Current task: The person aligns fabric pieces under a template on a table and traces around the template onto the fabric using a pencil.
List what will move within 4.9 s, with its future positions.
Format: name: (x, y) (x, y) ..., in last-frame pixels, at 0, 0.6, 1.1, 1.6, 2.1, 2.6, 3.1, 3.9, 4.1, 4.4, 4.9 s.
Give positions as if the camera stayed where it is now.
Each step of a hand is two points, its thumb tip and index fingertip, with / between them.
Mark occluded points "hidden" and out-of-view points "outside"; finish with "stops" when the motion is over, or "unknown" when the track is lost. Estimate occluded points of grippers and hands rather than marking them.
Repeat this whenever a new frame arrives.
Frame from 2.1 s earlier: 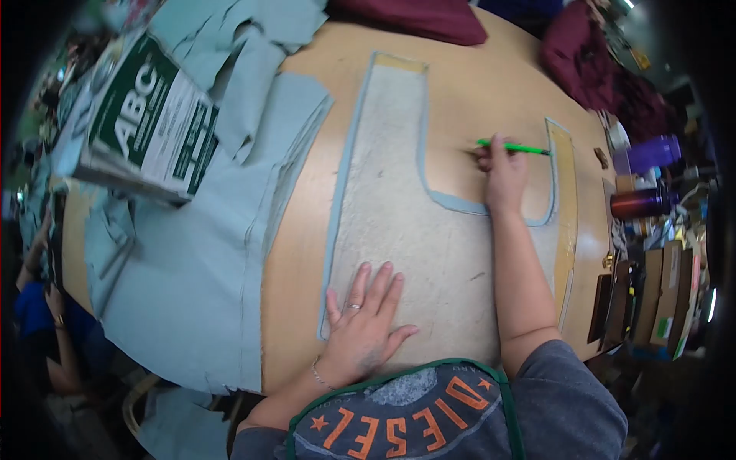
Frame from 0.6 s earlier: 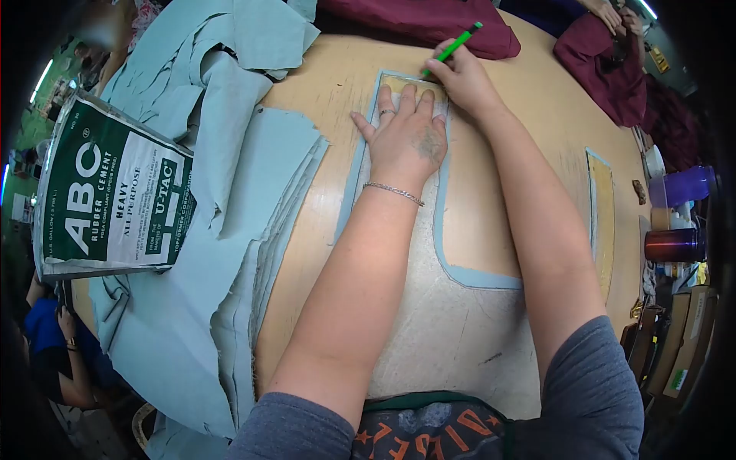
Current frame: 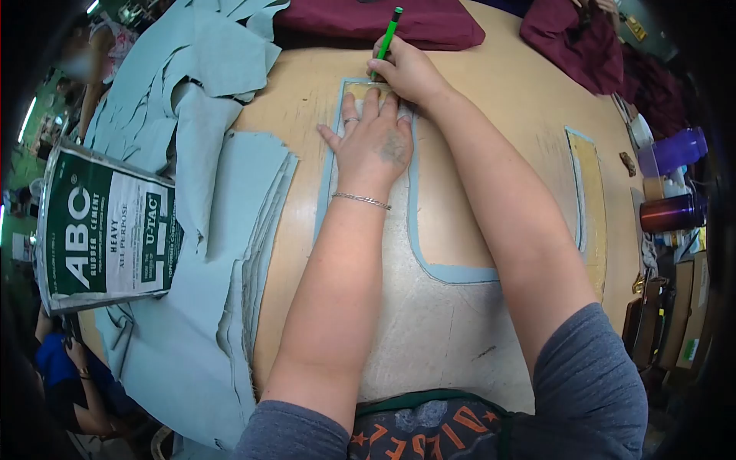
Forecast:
green pencil: (386, 40) (449, 67) (435, 224) (503, 287) (435, 92) (431, 221) (530, 282) (497, 258) (446, 235) (534, 255) (603, 202)
left hand: (404, 118)/(388, 93) (393, 117)/(389, 95) (397, 119)/(390, 97) (397, 117)/(390, 95) (396, 117)/(390, 96) (397, 119)/(389, 95) (384, 101)/(375, 88) (492, 367)/(499, 327) (493, 367)/(494, 331) (491, 365)/(506, 323) (491, 365)/(505, 322)
right hand: (376, 62)/(379, 55) (422, 77)/(428, 73) (420, 219)/(419, 209) (470, 293)/(474, 284) (416, 123)/(425, 115) (414, 227)/(416, 216) (506, 288)/(510, 282) (474, 284)/(479, 269) (431, 265)/(437, 247) (515, 276)/(521, 261) (589, 213)/(588, 208)

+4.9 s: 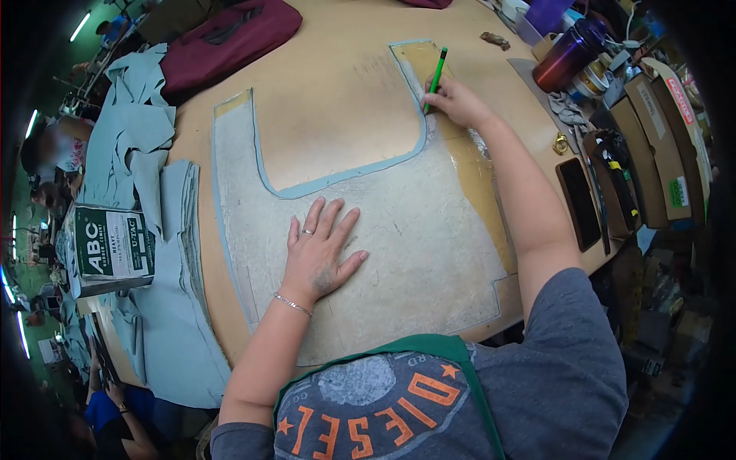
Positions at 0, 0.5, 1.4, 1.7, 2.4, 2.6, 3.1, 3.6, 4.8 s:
green pencil: (436, 79) (402, 23) (413, 32) (410, 38) (438, 136) (384, 151) (341, 156) (427, 60) (436, 21)
right hand: (425, 96)/(424, 93) (389, 36)/(390, 33) (395, 40)/(400, 37) (395, 45)/(402, 41) (420, 146)/(425, 142) (372, 165)/(376, 161) (333, 175)/(335, 165) (415, 74)/(417, 71) (415, 29)/(426, 31)

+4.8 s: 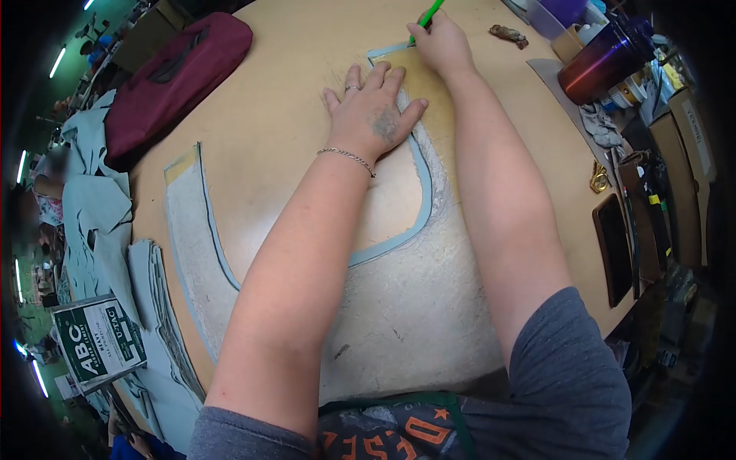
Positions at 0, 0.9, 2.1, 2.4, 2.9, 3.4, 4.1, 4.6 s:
green pencil: (429, 14) (542, 96) (561, 235) (560, 229) (576, 299) (579, 391) (552, 275) (587, 315)
U-cut cardboard template with yellow tape: (339, 310) (339, 310) (339, 310) (339, 310) (339, 310) (339, 310) (349, 307) (370, 318)
left hand: (419, 104)/(396, 69) (398, 109)/(370, 78) (523, 315)/(516, 249) (518, 312)/(514, 246) (518, 310)/(513, 246) (523, 311)/(514, 257) (246, 399)/(229, 387) (239, 400)/(227, 391)
right hand: (402, 28)/(416, 29) (528, 86)/(523, 87) (543, 236)/(543, 226) (542, 229)/(541, 221) (558, 305)/(560, 301) (562, 396)/(566, 391) (536, 291)/(542, 285) (561, 328)/(569, 312)

